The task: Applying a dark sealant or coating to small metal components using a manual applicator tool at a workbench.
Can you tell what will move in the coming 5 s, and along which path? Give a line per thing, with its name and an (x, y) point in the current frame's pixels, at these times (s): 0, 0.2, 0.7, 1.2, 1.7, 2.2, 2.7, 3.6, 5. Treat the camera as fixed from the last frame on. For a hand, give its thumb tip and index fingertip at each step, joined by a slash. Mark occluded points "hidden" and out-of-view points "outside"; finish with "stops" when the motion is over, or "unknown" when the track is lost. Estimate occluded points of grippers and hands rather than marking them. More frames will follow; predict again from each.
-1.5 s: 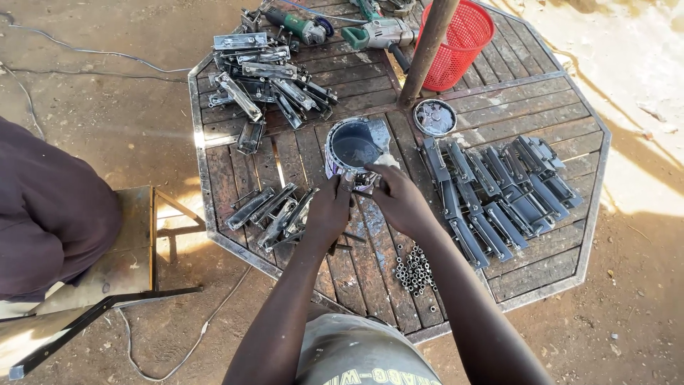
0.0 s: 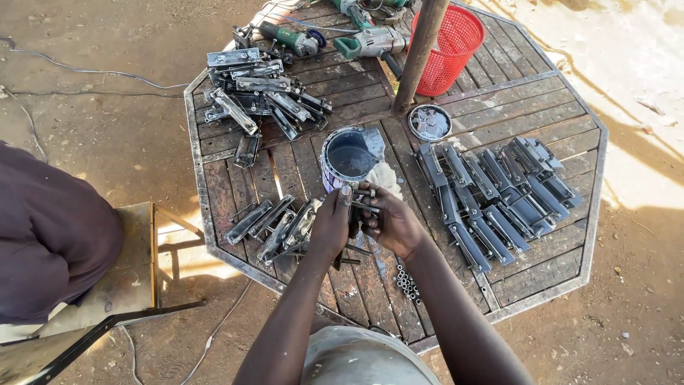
metal bracket with bolts: (351, 217) (351, 220) (354, 220) (354, 229) (297, 229) (297, 242) stops
shiny metal bracket with bolts: (234, 111) (234, 111) (234, 111) (234, 111) (234, 111) (234, 111) (234, 111) (283, 167) (309, 185)
dark metal bracket with bolts: (247, 149) (247, 149) (247, 149) (247, 149) (247, 149) (247, 149) (250, 144) (262, 172) (262, 172)
left hand: (338, 188)/(347, 190) (338, 190)/(346, 190) (341, 192)/(354, 196) (350, 202)/(353, 210) (297, 210)/(291, 216) (265, 174)/(260, 178) (241, 137)/(233, 140) (275, 164)/(281, 150) (288, 151)/(297, 164)
right hand: (369, 198)/(361, 187) (374, 187)/(359, 190) (378, 189)/(361, 188) (374, 201)/(359, 204) (356, 239)/(349, 241) (397, 248)/(400, 252) (384, 240)/(385, 240) (258, 145)/(271, 140) (307, 147)/(302, 134)

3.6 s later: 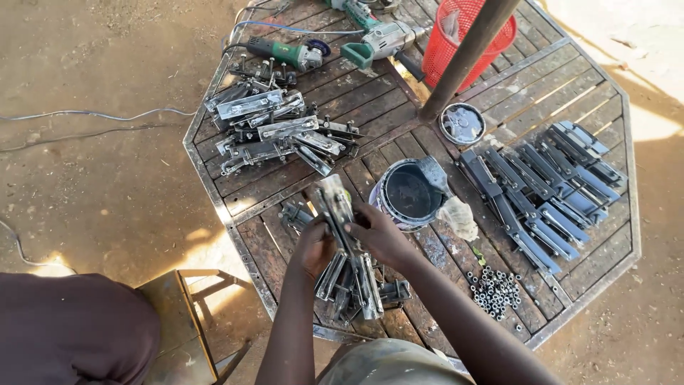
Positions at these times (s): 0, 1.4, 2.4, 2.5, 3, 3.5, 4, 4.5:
shiny metal bracket with bolts: (338, 217) (361, 224) (369, 226) (372, 227) (366, 225) (372, 228) (383, 234) (390, 242)
left hand: (341, 226)/(344, 209) (357, 211)/(360, 217) (381, 224)/(368, 215) (398, 228)/(382, 215) (378, 233)/(379, 225) (388, 238)/(374, 222) (417, 253)/(396, 228) (428, 265)/(397, 242)
right hand: (345, 229)/(348, 213) (414, 230)/(403, 213) (412, 243)/(411, 239) (410, 240)/(412, 219) (416, 253)/(416, 235) (431, 251)/(427, 252) (435, 261)/(431, 257) (438, 249)/(431, 250)

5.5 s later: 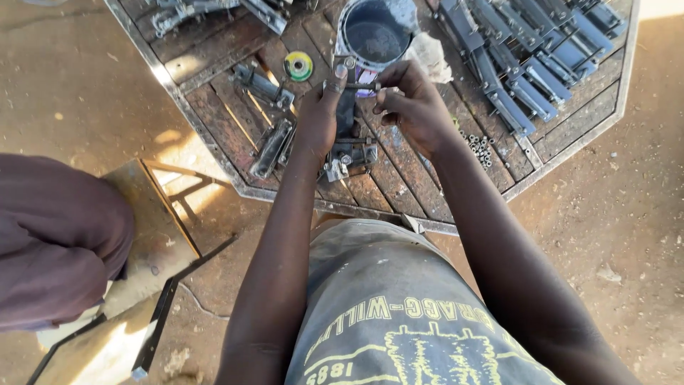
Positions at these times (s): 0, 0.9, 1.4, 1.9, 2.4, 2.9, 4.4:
shiny metal bracket with bolts: (344, 109) (398, 143) (416, 124) (403, 118) (391, 118) (390, 109) (395, 112)
left hand: (341, 71)/(323, 108) (404, 108)/(399, 120) (430, 85)/(403, 75) (410, 75)/(378, 87) (391, 68)/(365, 91) (383, 66)/(371, 86) (394, 67)/(364, 92)
right hand: (377, 95)/(383, 82) (424, 102)/(426, 118) (455, 105)/(453, 91) (430, 117)/(425, 119) (442, 139)/(437, 113) (447, 123)/(444, 102) (450, 113)/(435, 106)

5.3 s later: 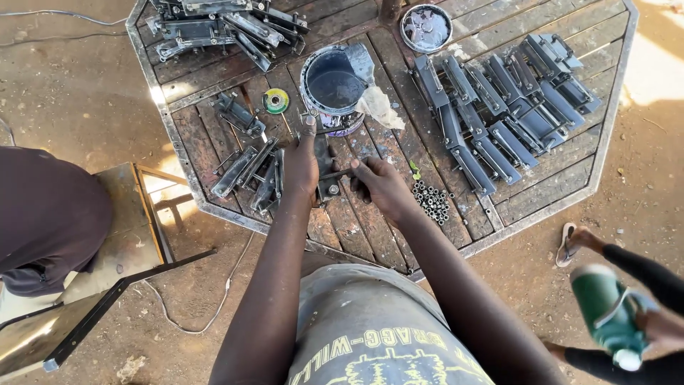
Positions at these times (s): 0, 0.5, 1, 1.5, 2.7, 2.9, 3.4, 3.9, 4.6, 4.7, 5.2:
shiny metal bracket with bolts: (321, 158) (322, 163) (317, 160) (316, 160) (313, 160) (315, 162) (314, 163) (312, 167) (310, 164) (312, 163) (341, 146)
left hand: (305, 121)/(312, 136) (316, 124)/(312, 140) (306, 121)/(307, 137) (306, 119)/(304, 137) (307, 127)/(303, 140) (305, 122)/(304, 143) (304, 127)/(307, 147) (300, 126)/(310, 151) (305, 129)/(310, 151) (303, 130)/(306, 150) (353, 160)/(344, 153)
right hand: (355, 163)/(351, 173) (350, 179)/(352, 167) (350, 168)/(346, 172) (352, 175)/(351, 160) (338, 185)/(339, 168) (324, 181)/(328, 167) (327, 181)/(325, 171) (332, 196)/(323, 184) (337, 191)/(327, 187) (341, 187)/(330, 182) (363, 140)/(366, 149)

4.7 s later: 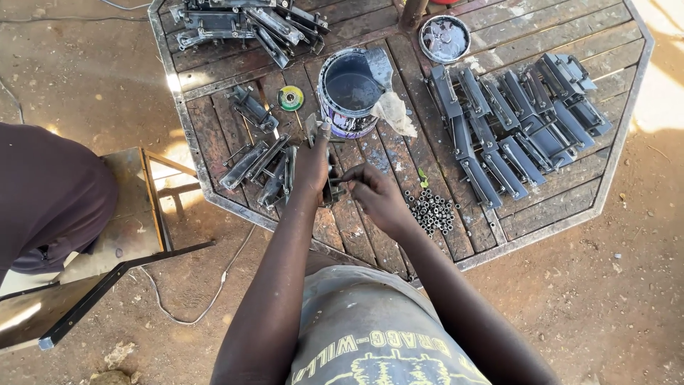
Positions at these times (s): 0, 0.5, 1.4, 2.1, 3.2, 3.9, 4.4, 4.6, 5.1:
shiny metal bracket with bolts: (325, 160) (358, 146) (360, 143) (359, 141) (359, 139) (370, 119) (391, 117) (402, 85) (399, 80)
left hand: (320, 127)/(319, 147) (368, 161)/(359, 153) (370, 158)/(360, 152) (370, 158)/(358, 149) (371, 155)/(359, 149) (384, 132)/(370, 127) (405, 140)/(389, 130) (415, 101)/(399, 90) (410, 92)/(386, 77)
right hand: (354, 186)/(344, 180) (380, 141)/(381, 151) (386, 154)/(379, 137) (383, 149)/(389, 132) (379, 139)/(374, 144) (401, 108)/(385, 128) (412, 117)/(416, 122) (427, 84)/(426, 74) (422, 81)/(427, 68)

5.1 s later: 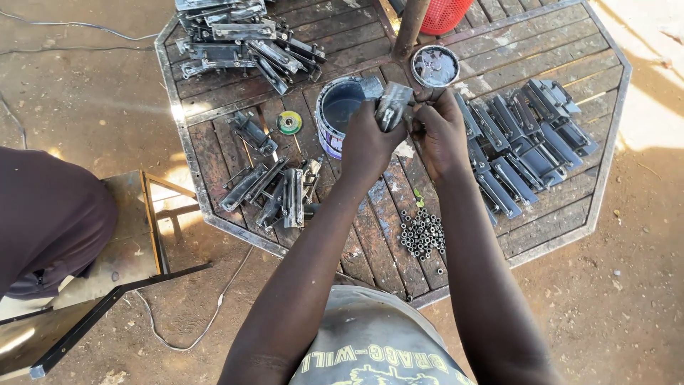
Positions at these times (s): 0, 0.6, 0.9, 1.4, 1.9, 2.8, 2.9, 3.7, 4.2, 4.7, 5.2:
shiny metal bracket with bolts: (392, 108) (345, 197) (313, 187) (317, 193) (317, 202) (317, 202) (317, 202) (317, 202) hidden hidden hidden
dark metal bracket with bolts: (253, 133) (253, 133) (253, 133) (253, 133) (253, 133) (248, 129) (245, 128) (277, 142) (309, 194) (319, 193) (311, 197)
left hand: (402, 119)/(380, 105) (358, 200)/(340, 196) (330, 194)/(306, 188) (333, 218)/(325, 209) (296, 194)/(297, 193) (252, 142)/(246, 148) (255, 141)/(247, 148) (276, 143)/(286, 137) (294, 167)/(301, 185) (298, 163)/(310, 180) (292, 161)/(305, 192)
right hand: (414, 109)/(418, 98) (368, 202)/(370, 200) (371, 198)/(370, 197) (441, 220)/(440, 215) (436, 217)/(438, 215) (264, 135)/(270, 127) (265, 132)/(273, 128) (293, 141)/(294, 145) (327, 193)/(325, 199) (348, 213)/(343, 199) (336, 194)/(330, 197)

